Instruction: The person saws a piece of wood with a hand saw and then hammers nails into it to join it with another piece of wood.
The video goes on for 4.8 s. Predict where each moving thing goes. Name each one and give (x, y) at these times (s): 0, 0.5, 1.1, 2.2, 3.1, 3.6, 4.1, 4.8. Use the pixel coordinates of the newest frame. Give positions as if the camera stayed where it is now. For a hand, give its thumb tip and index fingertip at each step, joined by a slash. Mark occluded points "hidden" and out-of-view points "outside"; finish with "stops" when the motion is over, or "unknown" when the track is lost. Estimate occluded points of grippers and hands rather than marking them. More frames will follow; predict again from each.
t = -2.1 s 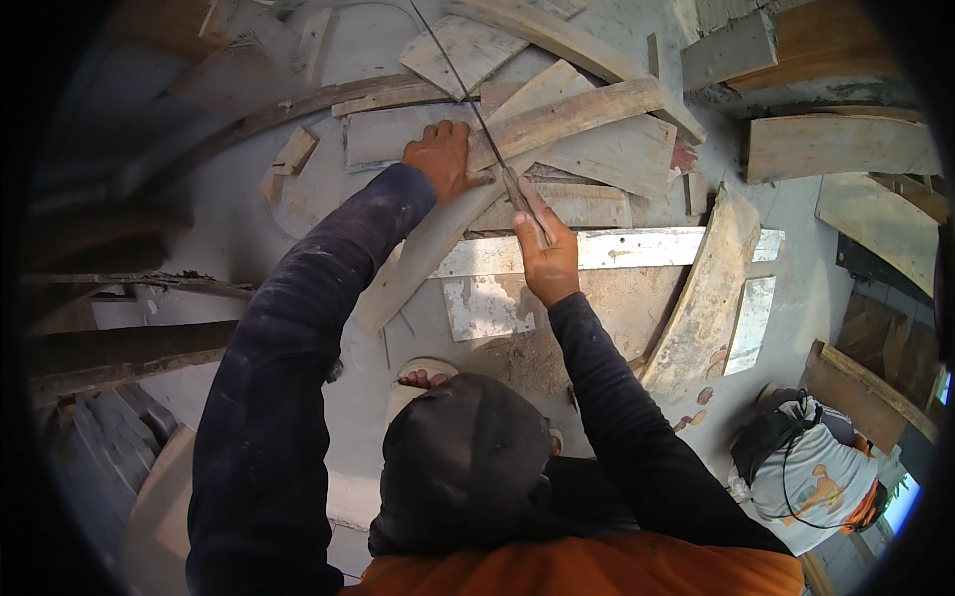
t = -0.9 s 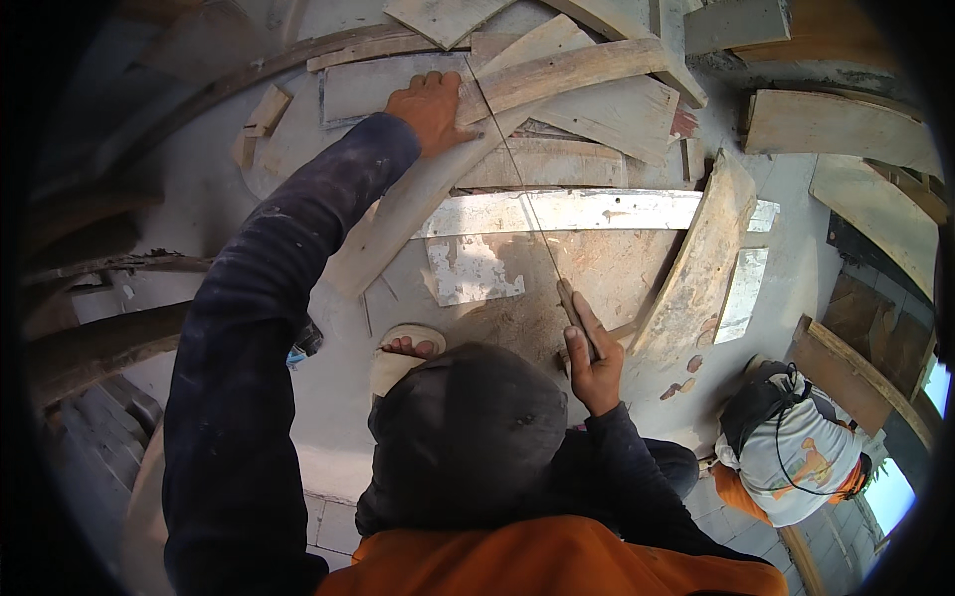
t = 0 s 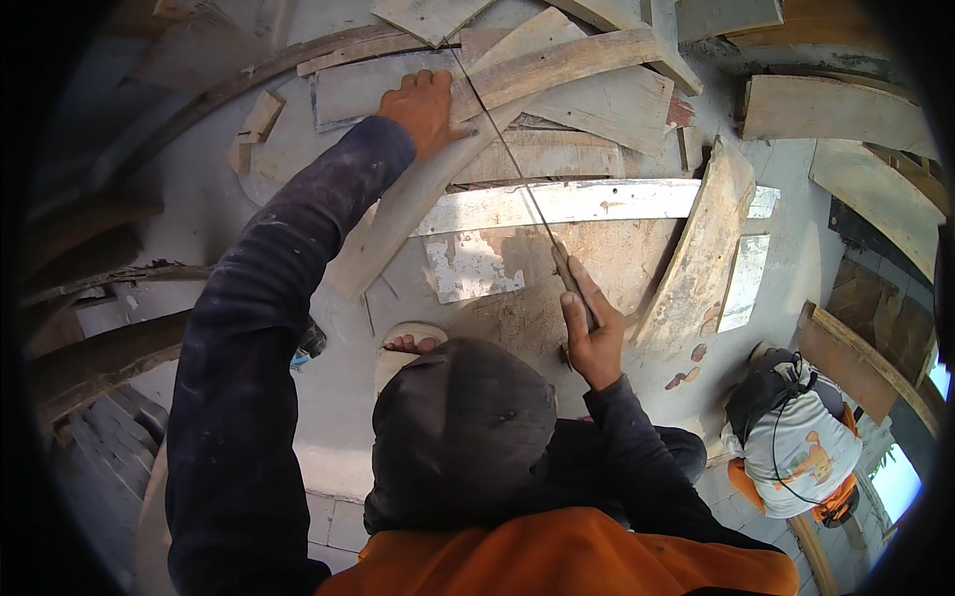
hand saw: (525, 185) (486, 114) (502, 147) (528, 199) (501, 148) (477, 100) (493, 132) (577, 208)
thick wooden plank: (489, 88) (489, 90) (490, 91) (491, 106) (494, 112) stops
left hand: (466, 131)/(435, 87) (467, 134)/(437, 86) (463, 131)/(434, 90) (468, 144)/(439, 102) (474, 149)/(446, 107) stops
right hand: (559, 290)/(565, 254) (527, 219)/(535, 187) (534, 243)/(539, 208) (555, 280)/(562, 246) (536, 250)/(541, 221) (506, 197)/(515, 161) (530, 240)/(538, 205) (596, 317)/(605, 295)

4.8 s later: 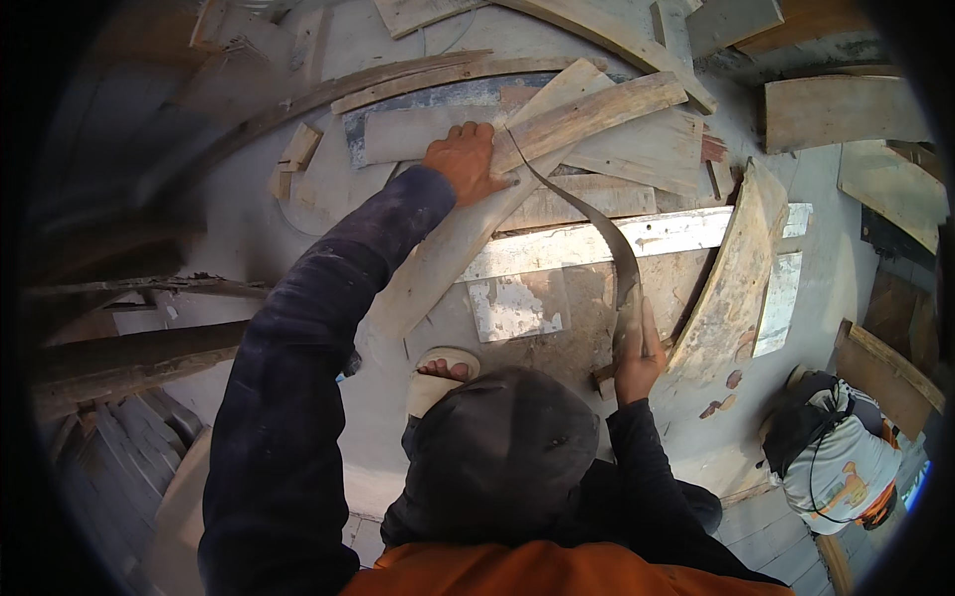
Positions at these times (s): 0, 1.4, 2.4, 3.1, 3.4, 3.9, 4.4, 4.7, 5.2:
hand saw: (609, 235) (588, 277) (564, 228) (564, 224) (569, 232) (587, 264) (591, 271) (596, 293) (618, 271)
thick wooden plank: (528, 142) (522, 144) (519, 148) (512, 147) (514, 145) (514, 145) (520, 147) (519, 145) (394, 220)
right hand: (628, 345)/(638, 322) (610, 369)/(617, 334) (599, 344)/(604, 313) (602, 355)/(607, 325) (595, 332)/(599, 301) (609, 353)/(612, 325) (609, 361)/(614, 332) (615, 369)/(621, 340) (648, 361)/(665, 328)

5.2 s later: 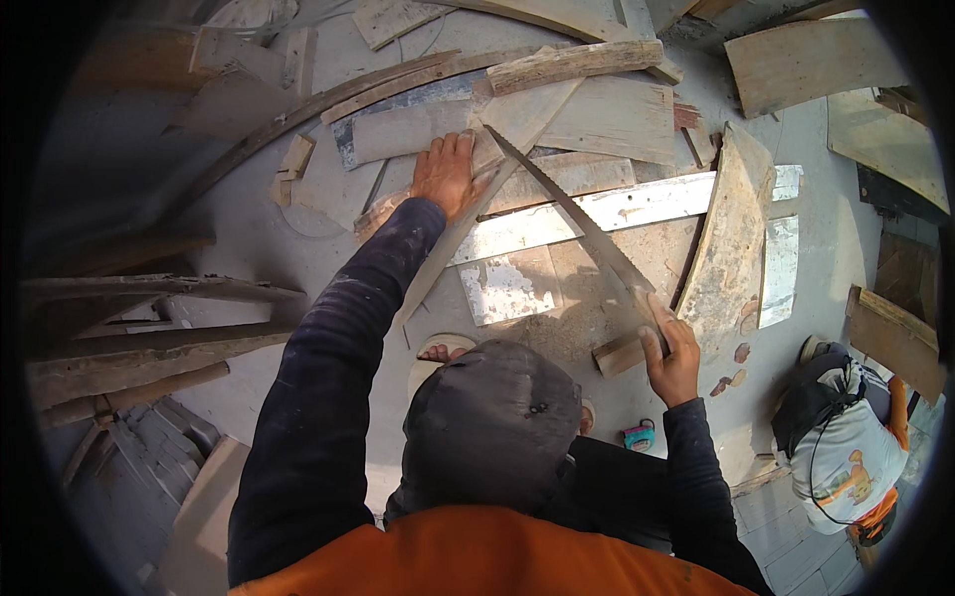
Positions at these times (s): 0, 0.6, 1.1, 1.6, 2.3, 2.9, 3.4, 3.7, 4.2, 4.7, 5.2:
hand saw: (594, 238) (562, 213) (580, 272) stops
thick wooden plank: (385, 215) (435, 193) (435, 193) (447, 181) (440, 164) (477, 169) (481, 191) (480, 200) (487, 199) (468, 183) (471, 196)
thin wooden strip: (425, 74) (425, 74) (422, 74) (513, 170) (494, 215) (500, 224) (512, 233) (508, 243) (504, 254) (480, 262) (479, 218)
left hand: (491, 176)/(467, 137) (376, 106)/(365, 89) (383, 109)/(370, 86) (447, 230)/(443, 201) (424, 188)/(454, 178) (484, 225)/(480, 176) (484, 254)/(483, 195) (487, 260)/(484, 207) (502, 241)/(496, 204) (485, 204)/(476, 179) (474, 233)/(462, 189)
right hand: (642, 332)/(655, 297) (606, 271)/(618, 247) (526, 219)/(543, 200) (522, 165)/(526, 141) (496, 279)/(518, 254) (494, 280)/(513, 255) (496, 291)/(510, 264) (492, 298)/(508, 269) (496, 288)/(524, 261) (465, 283)/(525, 229) (480, 304)/(537, 250)

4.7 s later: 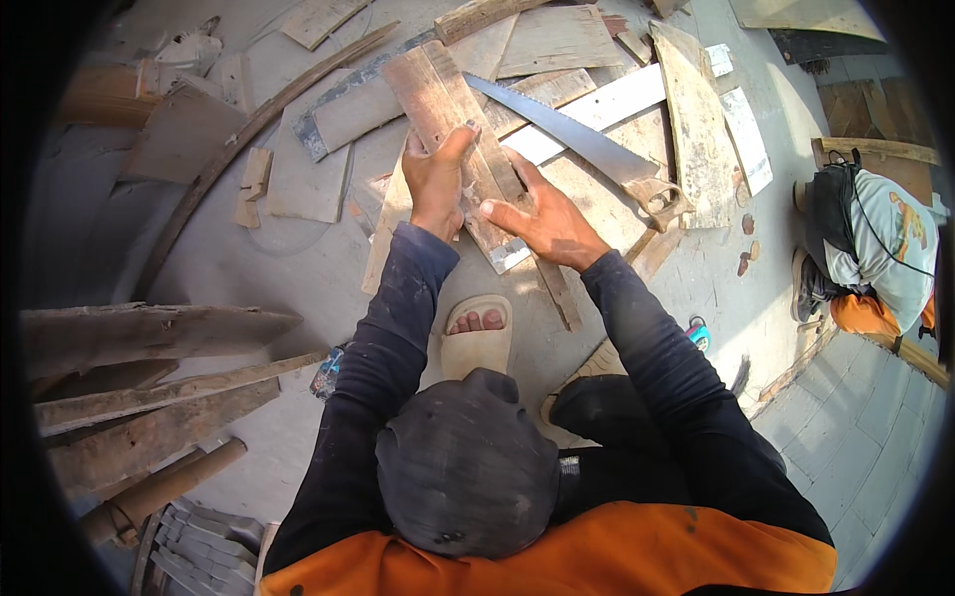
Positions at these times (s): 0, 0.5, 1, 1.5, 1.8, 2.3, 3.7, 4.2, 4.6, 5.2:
hand saw: (589, 146) (589, 146) (589, 146) (589, 146) (589, 146) (577, 138) (460, 112) (441, 105) (436, 100) (416, 71)
thick wooden plank: (445, 127) (452, 128) (473, 165) (464, 149) (454, 121) (384, 121) (383, 127) (390, 137) (398, 139) (404, 158)
thin wooden strip: (495, 161) (491, 113) (498, 131) (433, 103) (544, 80) (467, 53) (456, 72) stops
left hand: (473, 127)/(453, 115) (481, 133)/(448, 113) (429, 115)/(418, 72) (488, 164)/(533, 111) (421, 149)/(433, 89) (370, 166)/(367, 123) (374, 169)/(359, 151) (377, 174)/(370, 151) (381, 175)/(379, 149) (392, 194)/(373, 152)
right hand: (480, 208)/(515, 153) (499, 236)/(539, 156) (535, 245)/(560, 161) (551, 203)/(544, 121) (656, 92)/(659, 78) (621, 192)/(625, 161) (540, 194)/(528, 159) (521, 178)/(512, 158) (506, 162)/(496, 141) (477, 126)/(470, 105)

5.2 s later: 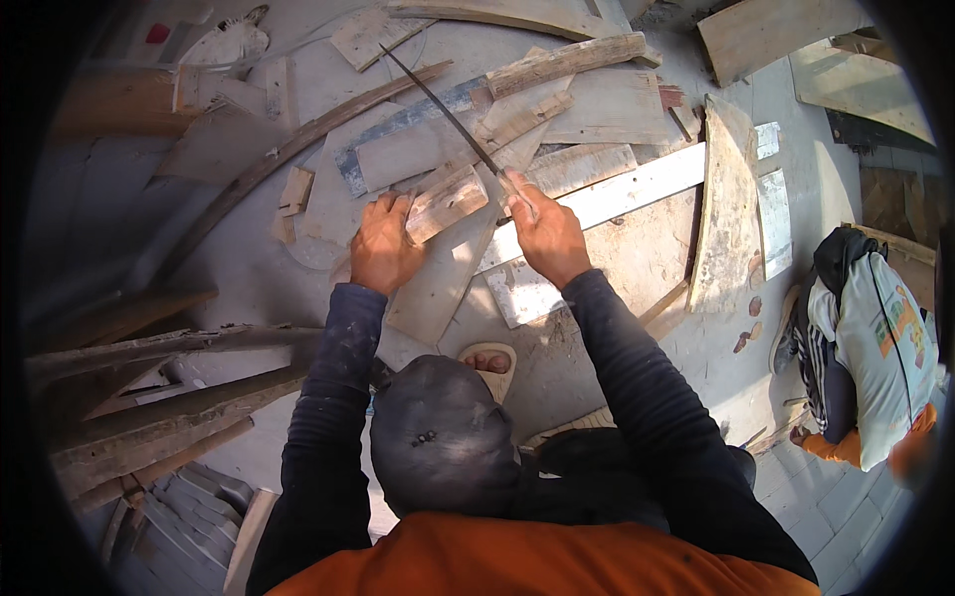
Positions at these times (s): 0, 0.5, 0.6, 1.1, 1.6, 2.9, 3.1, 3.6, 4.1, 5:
hand saw: (463, 131) (464, 132) (465, 138) (479, 154) (526, 209) (485, 171) (498, 181) (535, 229) (494, 171) (541, 226)
thick wooden plank: (440, 209) (445, 298) stops
thin wooden strip: (500, 137) (486, 145) (487, 145) (484, 154) (489, 154) (490, 168) (485, 168) (489, 163) (486, 165) (483, 157)
left hand: (425, 242)/(412, 196) (469, 166)/(448, 155) (475, 169)/(451, 162) (482, 176)/(455, 168) (484, 179)/(458, 167) (476, 199)/(450, 189) (478, 199)/(452, 186) (479, 193)/(454, 179) (480, 190)/(455, 176) (472, 184)/(450, 167)
right hand: (514, 201)/(511, 173) (515, 212)/(512, 179) (523, 225)/(518, 190) (545, 248)/(540, 214) (564, 281)/(562, 240) (545, 263)/(540, 227) (542, 258)/(540, 220) (573, 310)/(575, 275) (552, 262)/(552, 228) (585, 304)/(583, 271)

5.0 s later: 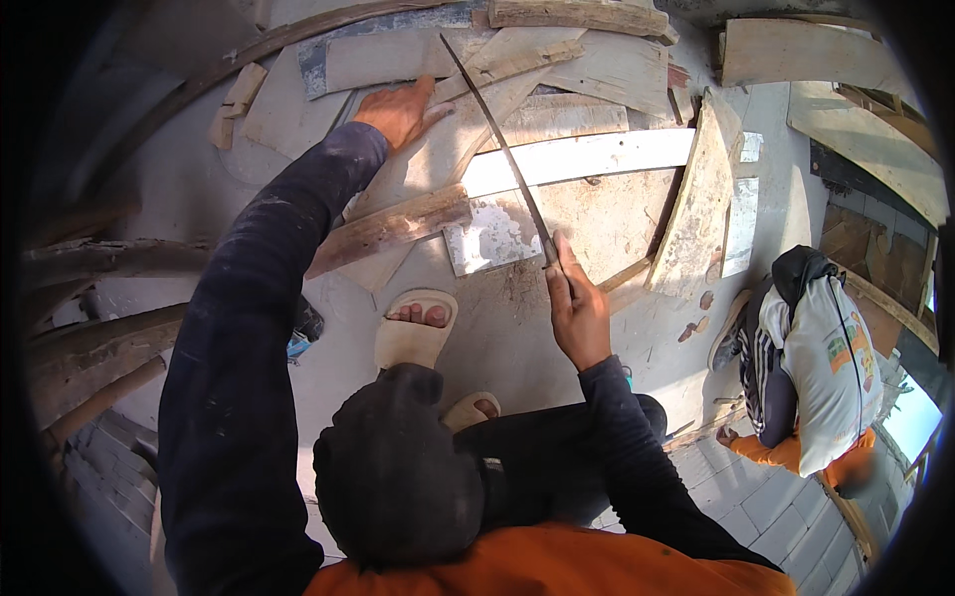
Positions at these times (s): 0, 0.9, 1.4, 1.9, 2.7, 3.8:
hand saw: (513, 167) (517, 170) (487, 108) (518, 170) (500, 171) (484, 134)
thin wooden strip: (466, 82) (472, 88) (470, 85) (471, 85) (459, 102) (471, 105)
right hand: (551, 259)/(555, 222) (549, 266)/(556, 231) (534, 212)/(540, 175) (555, 269)/(561, 229) (547, 301)/(552, 267) (520, 266)/(523, 231)

